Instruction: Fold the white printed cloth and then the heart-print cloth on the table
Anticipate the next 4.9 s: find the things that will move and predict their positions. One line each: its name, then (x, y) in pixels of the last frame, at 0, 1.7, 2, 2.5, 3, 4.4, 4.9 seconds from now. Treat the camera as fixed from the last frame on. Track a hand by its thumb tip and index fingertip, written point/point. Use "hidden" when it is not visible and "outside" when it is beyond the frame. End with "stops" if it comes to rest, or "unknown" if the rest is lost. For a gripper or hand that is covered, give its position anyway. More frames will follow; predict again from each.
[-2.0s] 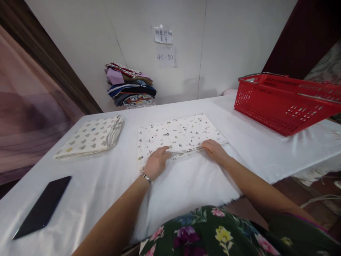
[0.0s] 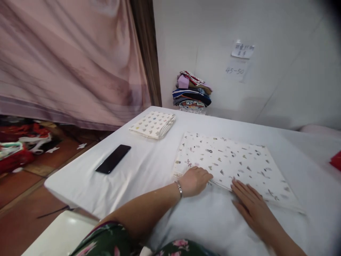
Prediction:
white printed cloth: (232, 164) (206, 162) (201, 162) (200, 158) (211, 161) (217, 162) (215, 164)
left hand: (206, 182)/(212, 179) (184, 176)/(184, 171) (185, 177)/(184, 173) (184, 173)/(185, 169) (182, 172)/(186, 166) (171, 161)/(172, 163) (173, 170)/(172, 172)
right hand: (235, 204)/(230, 185) (184, 136)/(186, 133) (182, 133)/(187, 137) (180, 131)/(186, 135) (182, 129)/(185, 127) (180, 162)/(181, 156) (179, 171)/(178, 171)

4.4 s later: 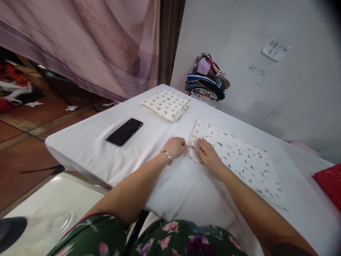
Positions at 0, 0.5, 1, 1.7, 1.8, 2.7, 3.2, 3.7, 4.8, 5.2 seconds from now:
white printed cloth: (234, 156) (235, 158) (236, 157) (236, 157) (236, 157) (236, 157) (235, 157) (235, 157) (230, 153) (225, 153)
left hand: (186, 146)/(185, 148) (187, 155)/(185, 156) (191, 157)/(189, 153) (191, 159)/(187, 154) (190, 159)/(187, 154) (191, 156)/(189, 157) (189, 155)/(186, 157) (188, 151)/(183, 155) (190, 150)/(184, 153) (190, 149)/(184, 152)
right hand: (196, 149)/(194, 143) (194, 157)/(192, 156) (197, 155)/(195, 157) (193, 159)/(191, 159) (194, 158)/(192, 159) (197, 156)/(196, 159) (193, 158)/(192, 158) (192, 159)/(190, 158) (232, 171)/(233, 161) (258, 177)/(263, 171)

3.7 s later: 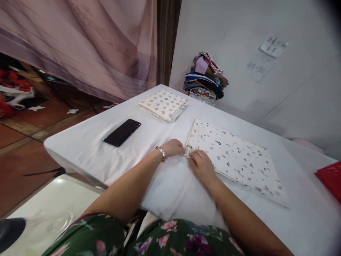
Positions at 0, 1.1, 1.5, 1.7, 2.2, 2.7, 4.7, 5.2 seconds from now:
white printed cloth: (233, 156) (229, 152) (224, 152) (225, 152) (226, 154) (232, 155) (222, 159) (222, 156)
left hand: (186, 151)/(181, 154) (188, 149)/(182, 153) (188, 148)/(182, 152) (187, 149)/(184, 148) (197, 141)/(187, 136) (198, 141)/(190, 142) (201, 122)/(195, 120) (199, 121)/(193, 115)
right hand: (190, 158)/(188, 157) (231, 169)/(233, 160) (258, 175)/(264, 170) (263, 176)/(265, 171) (270, 176)/(274, 173) (281, 181)/(278, 178) (263, 147)/(263, 149) (263, 147)/(264, 145)

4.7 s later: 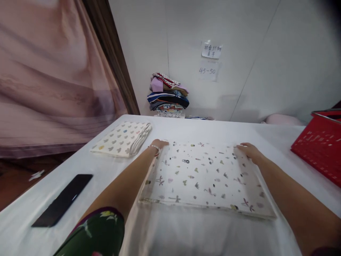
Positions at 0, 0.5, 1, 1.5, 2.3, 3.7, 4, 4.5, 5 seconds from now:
right hand: (237, 145)/(239, 145) (236, 146)/(238, 142) (220, 151)/(222, 145) (255, 189)/(248, 182) (230, 210)/(222, 205) (256, 193)/(261, 197) (259, 194)/(260, 188) (260, 196)/(264, 183) (265, 197)/(268, 184)

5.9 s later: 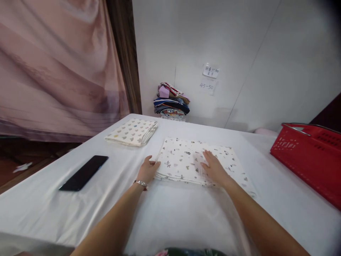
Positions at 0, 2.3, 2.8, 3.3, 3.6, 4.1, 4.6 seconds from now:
white printed cloth: (200, 162) (212, 155) (205, 158) (194, 162) (194, 163) (193, 164) (188, 166)
left hand: (159, 162)/(152, 156) (223, 164)/(223, 156) (171, 153)/(168, 146) (159, 163)/(156, 156) (162, 159)/(155, 158) (159, 166)/(156, 159) (159, 165)/(156, 159)
right hand: (202, 162)/(203, 152) (223, 148)/(220, 157) (176, 142)/(174, 141) (201, 152)/(200, 147) (205, 146)/(204, 140) (195, 146)/(193, 141) (171, 143)/(169, 138)

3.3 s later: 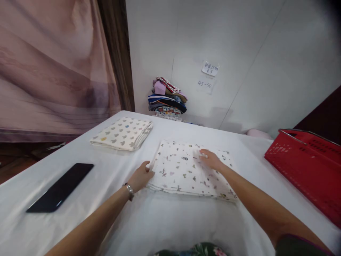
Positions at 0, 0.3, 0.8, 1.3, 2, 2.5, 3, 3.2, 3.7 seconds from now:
white printed cloth: (192, 169) (192, 170) (191, 171) (186, 173) (187, 170) (185, 172) (193, 170) (190, 169) (189, 169)
left hand: (154, 172)/(150, 162) (157, 168)/(149, 164) (154, 175)/(150, 166) (155, 175)/(150, 167) (153, 179)/(151, 168) (150, 180)/(150, 168) (151, 176)/(149, 166) (153, 173)/(149, 164) unknown
right hand: (200, 157)/(198, 152) (203, 150)/(202, 143) (193, 150)/(190, 144) (167, 147)/(165, 140) (166, 143)/(163, 142) (162, 146)/(159, 139) (226, 159)/(227, 154) (242, 183)/(243, 176) (243, 190)/(246, 183)

